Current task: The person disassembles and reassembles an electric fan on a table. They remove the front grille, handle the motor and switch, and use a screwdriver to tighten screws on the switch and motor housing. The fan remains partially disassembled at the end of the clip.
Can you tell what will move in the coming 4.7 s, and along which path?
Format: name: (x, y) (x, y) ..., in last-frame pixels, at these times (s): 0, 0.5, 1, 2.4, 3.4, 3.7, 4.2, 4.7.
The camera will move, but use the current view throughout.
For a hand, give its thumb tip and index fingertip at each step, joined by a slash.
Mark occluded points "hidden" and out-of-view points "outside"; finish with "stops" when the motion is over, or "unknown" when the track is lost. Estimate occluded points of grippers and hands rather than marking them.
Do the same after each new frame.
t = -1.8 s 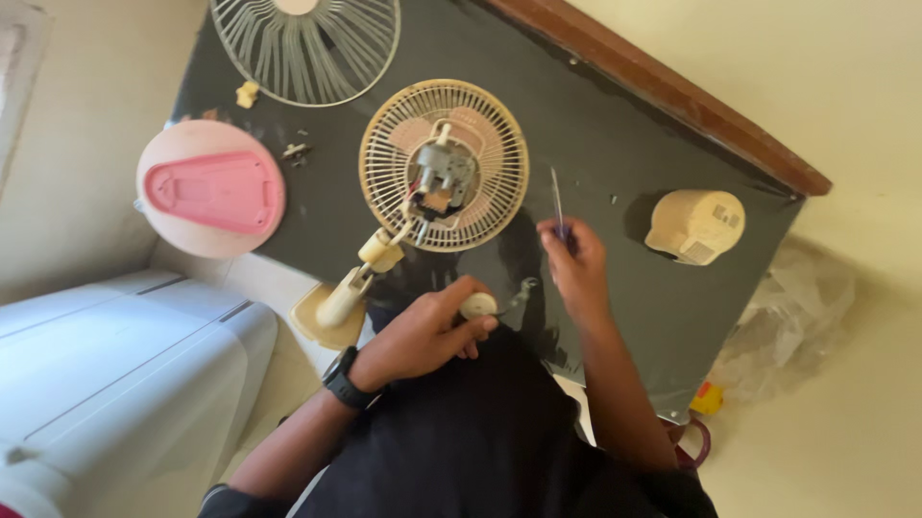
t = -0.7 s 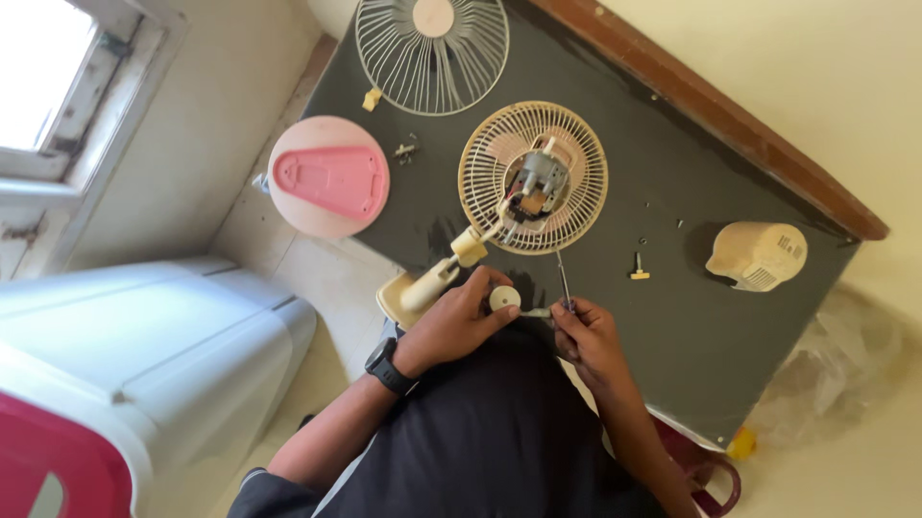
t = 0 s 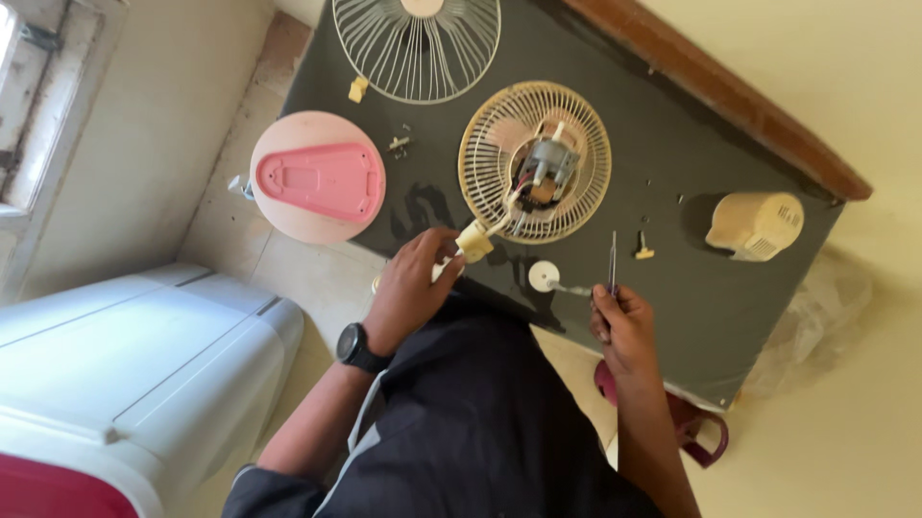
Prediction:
purple-handled screwdriver: (612, 273) (592, 272) (598, 263) (571, 266) (554, 294) (549, 281) (531, 259) (535, 239)
white plastic gear with metal link: (545, 276) (540, 279) (533, 283) (535, 277) (556, 257) (563, 261) (531, 239) (522, 222)
cream fan stand column: (389, 282) (445, 280) stops
left hand: (462, 261)/(453, 237) (565, 311)/(576, 284) (544, 277)/(549, 244) (532, 292)/(519, 272) (513, 297)/(504, 298) (514, 294)/(506, 296) (504, 284)/(499, 283) (510, 290)/(532, 276)
right hand: (602, 291)/(598, 300) (580, 291)/(577, 292) (584, 282)/(578, 275) (553, 281)/(550, 275) (537, 317)/(535, 311) (530, 299)/(526, 296) (517, 269)/(512, 279) (529, 260)/(518, 268)

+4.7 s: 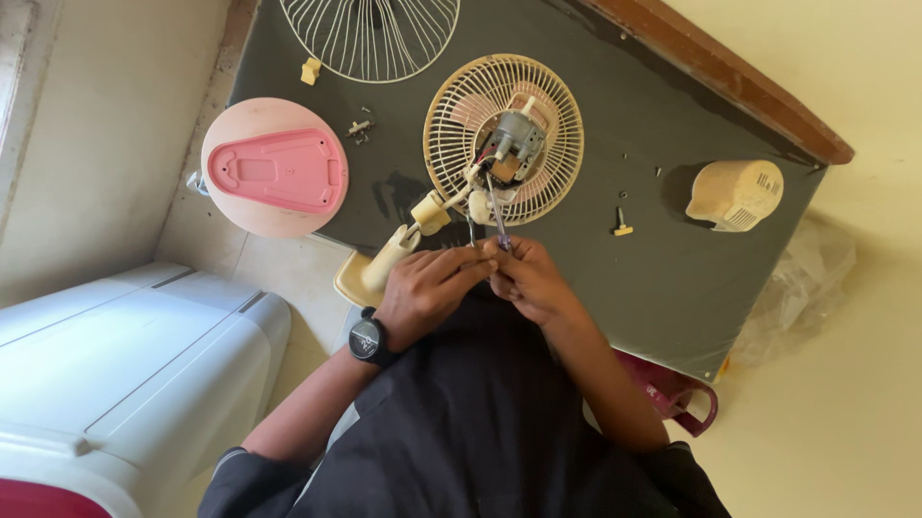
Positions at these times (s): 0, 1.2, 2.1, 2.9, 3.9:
purple-handled screwdriver: (500, 224) (482, 237) (476, 222) (463, 227) (457, 239)
white plastic gear with metal link: (483, 207) (359, 224) (394, 207) (376, 214) (382, 215)
cream fan neck joint: (431, 213) (431, 213) (435, 230) (434, 231) (431, 239)
left hand: (470, 278)/(490, 263) (384, 231)/(380, 224) (413, 210)/(402, 206) (406, 223)/(398, 199) (408, 229)/(402, 209)
right hand: (495, 246)/(484, 255) (477, 259)/(467, 256) (437, 242)/(445, 226) (438, 246)/(440, 220) (440, 254)/(438, 228)

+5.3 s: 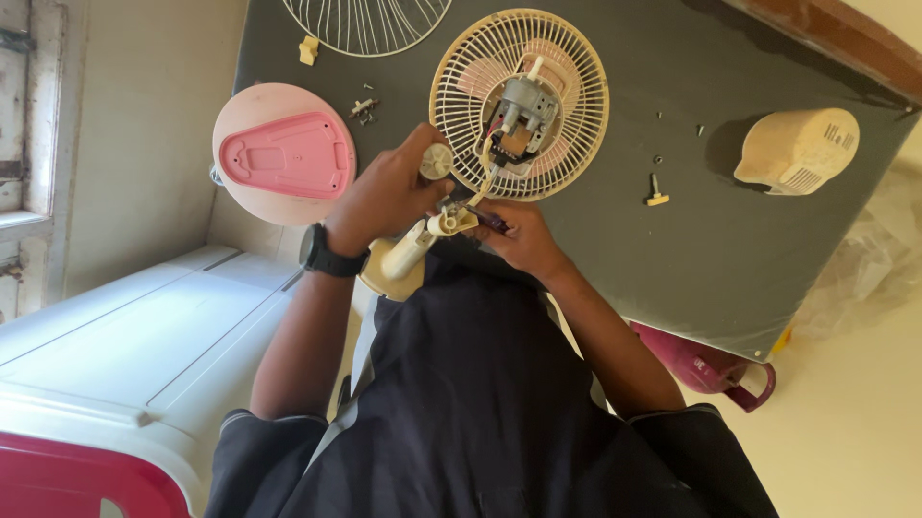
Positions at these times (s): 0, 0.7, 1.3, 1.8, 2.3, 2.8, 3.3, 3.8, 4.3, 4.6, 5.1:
purple-handled screwdriver: (484, 216) (485, 210) (516, 203) (610, 169) (552, 209) (603, 199) (582, 190) (575, 181) (555, 178) (560, 171) (549, 180)
white plastic gear with metal link: (435, 161) (422, 163) (397, 179) (468, 202) (513, 248) (558, 249) (543, 239) (545, 237) (533, 233) (536, 231) (528, 239)
cream fan neck joint: (458, 219) (459, 214) (457, 211) (498, 219) (498, 219) (459, 194) (479, 195) (488, 180) (490, 191) (487, 191) (474, 195)
cream fan stand column: (399, 262) (398, 269) (387, 293) (387, 293) (387, 293) (404, 272) (413, 279) (445, 270) (462, 264) (468, 259) (453, 261)
left hand: (449, 188)/(444, 150) (442, 175)/(425, 157) (424, 174)/(393, 166) (492, 201)/(460, 182) (509, 244)/(513, 224) (451, 203)/(445, 167) (472, 209)/(477, 169) (484, 202)/(482, 147) (475, 195)/(485, 160) (487, 205)/(490, 154) (483, 211)/(467, 181)
right hand: (469, 230)/(462, 208) (469, 230)/(469, 200) (479, 227)/(485, 201) (554, 182)/(565, 179) (527, 216)/(518, 222) (580, 215)/(566, 226) (561, 207)/(548, 219) (561, 200)/(544, 212) (546, 194)/(531, 207) (549, 191)/(534, 206) (539, 199)/(527, 214)

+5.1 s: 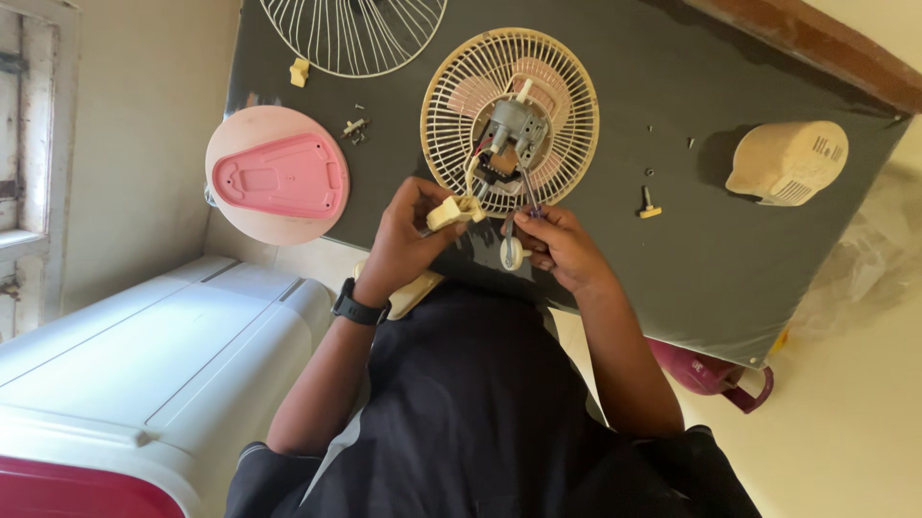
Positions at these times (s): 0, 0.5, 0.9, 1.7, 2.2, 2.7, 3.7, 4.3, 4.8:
purple-handled screwdriver: (530, 196) (532, 195) (528, 184) (518, 177) (511, 186) (517, 191) (505, 194) (516, 213) (514, 198)
white plastic gear with metal link: (511, 253) (510, 253) (510, 240) (499, 236) (501, 234) (508, 234) (496, 252) (512, 234) (512, 238)
cream fan stand column: (409, 294) (369, 277) (397, 302) (394, 283) (408, 280) (418, 287) (400, 292) (391, 292) (391, 292)
left hand: (465, 227)/(448, 198) (461, 221)/(441, 195) (457, 219)/(457, 183) (433, 195)/(477, 178) (443, 203)/(476, 179) (468, 225)/(475, 184) (481, 211)/(476, 184) (482, 216)/(469, 179) (450, 209)/(459, 182)
right hand: (521, 214)/(510, 229) (521, 214)/(508, 228) (519, 202)/(504, 217) (511, 200)/(495, 215) (498, 206)/(492, 215) (504, 209)/(500, 215) (497, 213)/(498, 229) (506, 217)/(511, 205) (500, 212)/(509, 211)

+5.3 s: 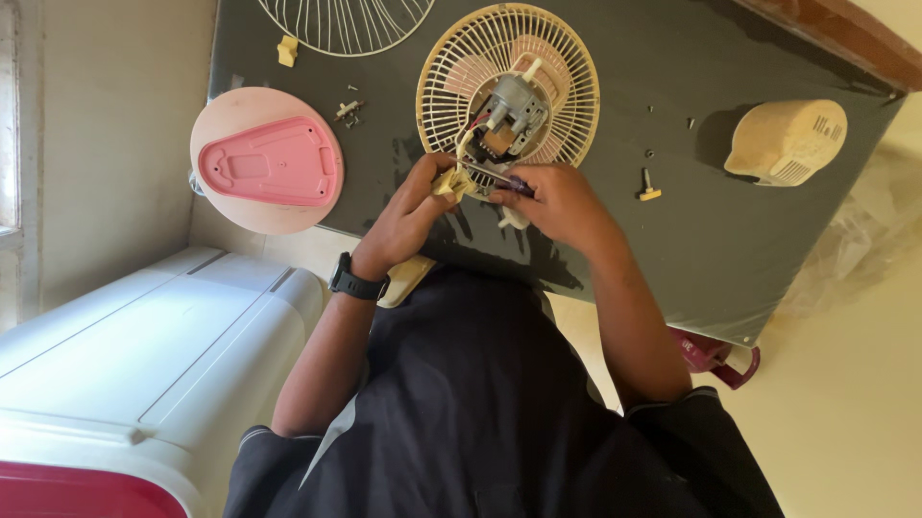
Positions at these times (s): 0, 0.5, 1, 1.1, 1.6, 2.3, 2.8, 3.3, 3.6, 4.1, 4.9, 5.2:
purple-handled screwdriver: (501, 177) (492, 176) (485, 177) (483, 177) (485, 176) (543, 148) (522, 156) (488, 169) (481, 167) (504, 160) (506, 164) (498, 168)
left hand: (448, 196)/(457, 167) (443, 194)/(460, 167) (468, 194)/(453, 165) (464, 189)/(453, 163) (467, 187)/(456, 164) (465, 183)/(463, 169) (466, 181)/(462, 169) (474, 179)/(467, 171) (469, 186)/(467, 171) (462, 179)/(456, 166) (464, 169)/(462, 170) (459, 171)/(464, 168)
right hand: (491, 199)/(500, 187) (487, 197)/(505, 188) (485, 199)/(502, 190) (485, 200)/(501, 188) (485, 201)/(499, 188) (523, 164)/(520, 190) (504, 174)/(505, 194) (492, 196)/(518, 215) (486, 191)/(511, 208) (495, 202)/(504, 184) (500, 192)/(507, 186) (494, 195)/(497, 211)

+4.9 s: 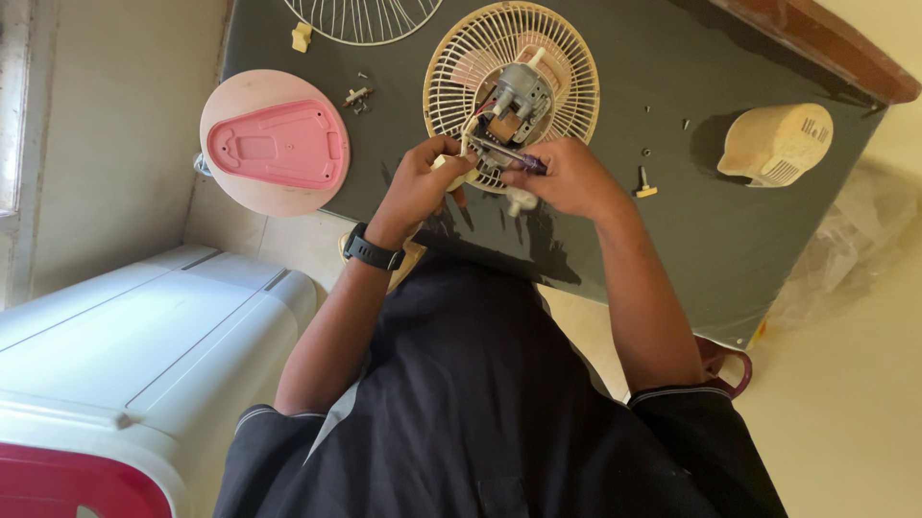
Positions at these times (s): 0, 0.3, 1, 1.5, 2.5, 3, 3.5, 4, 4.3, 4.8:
purple-handled screwdriver: (513, 155) (505, 159) (499, 164) (499, 164) (557, 164) (570, 157) (563, 156) (545, 159) (591, 143) (595, 133)
white plastic gear with metal link: (520, 199) (519, 214) (517, 219) (518, 218) (527, 183) (529, 161) (522, 161) (517, 167) (546, 162) (553, 158)
cream fan stand column: (403, 263) (403, 262) (406, 261) (407, 260) (408, 256) (409, 257) (407, 253) (407, 265) (400, 266) (352, 246)
left hand: (472, 158)/(469, 160) (467, 160)/(471, 158) (471, 165)/(475, 156) (475, 168)/(476, 158) (472, 148)/(472, 149) (467, 150)/(470, 150) (473, 150)/(471, 149) (472, 159)/(463, 151) (466, 186)/(450, 148) (472, 192)/(451, 166)
right hand: (506, 183)/(513, 177) (500, 186)/(502, 203) (493, 192)/(493, 206) (493, 192)/(496, 208) (558, 185)/(531, 174) (519, 175)/(534, 142) (516, 172)/(527, 147) (507, 166)/(524, 154) (544, 162)/(559, 155) (555, 157)/(559, 150)

